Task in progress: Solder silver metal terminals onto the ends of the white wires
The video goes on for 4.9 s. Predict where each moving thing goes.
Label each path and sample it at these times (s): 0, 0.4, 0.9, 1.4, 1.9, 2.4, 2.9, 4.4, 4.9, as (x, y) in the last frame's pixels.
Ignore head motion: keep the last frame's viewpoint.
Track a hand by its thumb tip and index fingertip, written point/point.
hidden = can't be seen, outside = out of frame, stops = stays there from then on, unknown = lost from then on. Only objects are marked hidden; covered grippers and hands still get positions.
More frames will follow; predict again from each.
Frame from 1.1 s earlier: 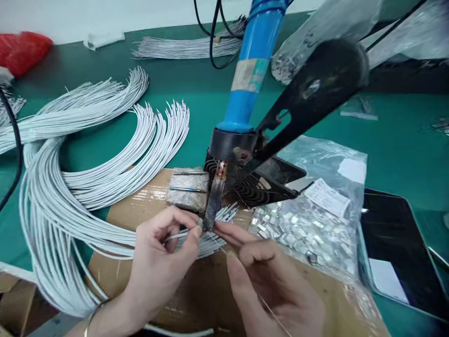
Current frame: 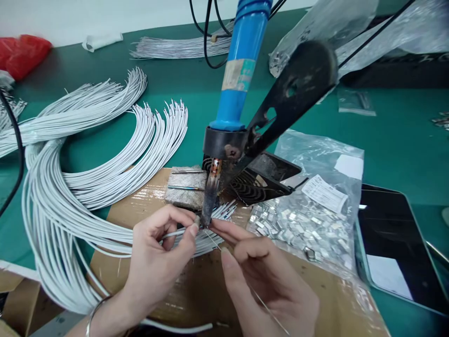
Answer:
right hand: (223, 246)/(230, 271) (223, 244)/(228, 267) (221, 244)/(228, 267) (220, 244)/(226, 266) (221, 243)/(225, 266) (219, 242)/(223, 263) (218, 243)/(222, 263) (219, 242)/(223, 263) (216, 242)/(218, 259)

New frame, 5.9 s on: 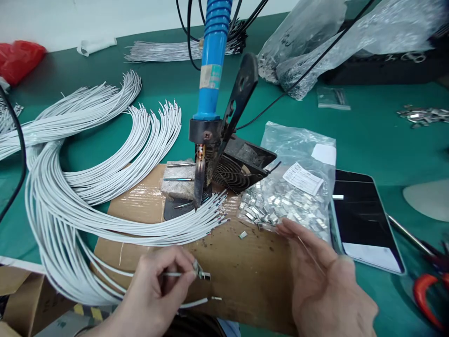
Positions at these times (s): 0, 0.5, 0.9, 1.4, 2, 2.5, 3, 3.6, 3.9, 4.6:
thin solder wire: (310, 255) (304, 284) (299, 309) (270, 316) (238, 302) (239, 307) (224, 315) (238, 303) (248, 302) (249, 332)
white wire: (171, 274) (177, 314) stops
white wire: hidden (182, 250) (187, 264) (175, 273) (167, 276) (166, 277) (166, 280) (167, 275) (167, 273) (162, 275)
silver metal terminal: (206, 276) (207, 294) stops
silver metal terminal: hidden (253, 237) (254, 239) (232, 252) (195, 272) (192, 277) (191, 264) (195, 276) (207, 269) (188, 272)
left hand: (192, 263)/(190, 283) (167, 263)/(177, 251) (168, 268)/(175, 276) (195, 266)/(189, 278) (198, 265)/(182, 278) (199, 277)/(174, 283) (186, 261)/(184, 277) (191, 262)/(189, 275) (191, 260)/(186, 273) (194, 265)/(178, 279)
right hand: (335, 250)/(288, 229) (282, 249)/(262, 244) (249, 241)/(247, 242) (226, 262)/(219, 262) (197, 270)/(189, 271) (194, 278)/(188, 286) (192, 271)/(182, 274) (192, 268)/(187, 265) (207, 258)/(197, 255) (201, 272)/(178, 267)

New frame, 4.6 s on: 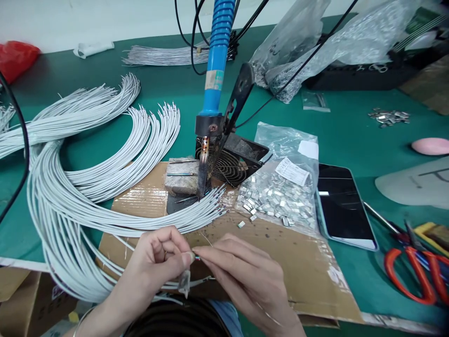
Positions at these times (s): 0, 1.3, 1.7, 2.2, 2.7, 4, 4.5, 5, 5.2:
thin solder wire: (253, 300) (245, 280) (243, 281) (249, 281) (248, 267) (232, 239) (227, 235) (223, 232) (221, 229)
white wire: (172, 258) (174, 256) (176, 259) (176, 257) (179, 252) (179, 238) (178, 230) (178, 222) (177, 220)
silver metal terminal: (196, 255) (203, 258) (203, 257) (212, 257) (206, 246) (209, 229) (205, 221) (202, 210) (202, 207)
left hand: (203, 246)/(186, 263) (191, 243)/(185, 258) (193, 240)/(189, 258) (199, 240)/(191, 256) (204, 242)/(199, 254) (195, 226)/(195, 238) (192, 221)/(193, 230) (193, 211)/(193, 220) (191, 210)/(191, 218)
right hand: (206, 256)/(186, 250) (202, 248)/(198, 252) (205, 247)/(200, 257) (212, 251)/(207, 255) (210, 239)/(206, 245) (240, 233)/(230, 234) unknown

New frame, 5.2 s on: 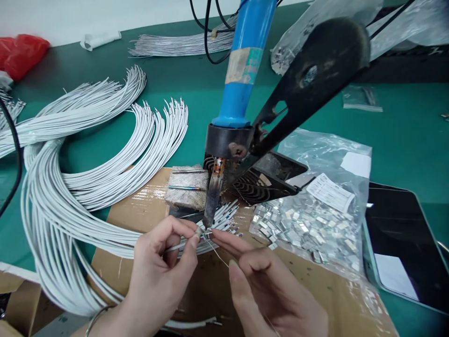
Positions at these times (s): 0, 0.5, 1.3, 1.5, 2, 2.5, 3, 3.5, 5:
thin solder wire: (232, 270) (231, 264) (239, 268) (240, 269) (255, 291) (258, 295) stops
left hand: (193, 235)/(194, 246) (194, 228)/(193, 242) (195, 225)/(194, 236) (196, 226)/(193, 236) (200, 228)/(194, 236) stops
right hand: (230, 257)/(235, 287) (232, 250)/(234, 278) (236, 247)/(239, 277) (235, 248)/(238, 279) (232, 247)/(237, 278) (235, 248)/(238, 280) (232, 246)/(235, 277) (230, 249)/(233, 278) (229, 248)/(233, 277)

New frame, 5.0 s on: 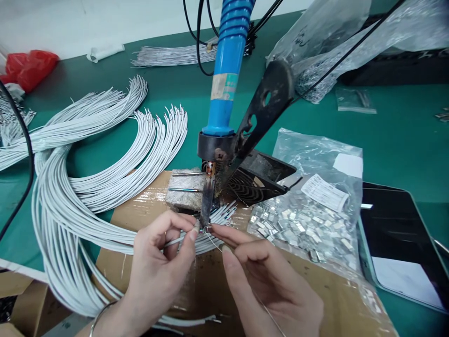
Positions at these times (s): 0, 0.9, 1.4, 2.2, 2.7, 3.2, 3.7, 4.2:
right hand: (225, 246)/(229, 273) (222, 244)/(225, 268) stops

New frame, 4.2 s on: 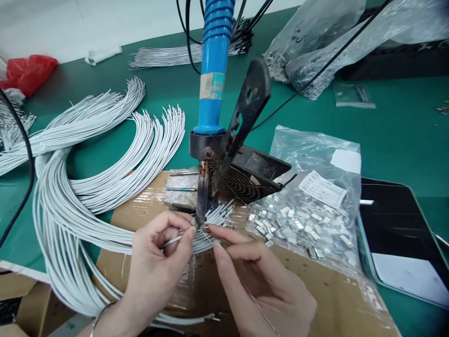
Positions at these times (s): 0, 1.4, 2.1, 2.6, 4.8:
thin solder wire: (246, 288) (244, 289) (244, 318) outside hidden
white wire: (173, 241) (173, 246) (164, 313) (154, 335) hidden
silver metal terminal: (203, 227) (203, 231) (200, 283) (195, 303) hidden
left hand: (193, 227)/(190, 237) (199, 231)/(190, 241) (199, 293)/(185, 302) (191, 314)/(178, 324) unknown
right hand: (216, 244)/(218, 265) (214, 246)/(217, 269) (203, 270)/(205, 297) (199, 291)/(200, 317) unknown

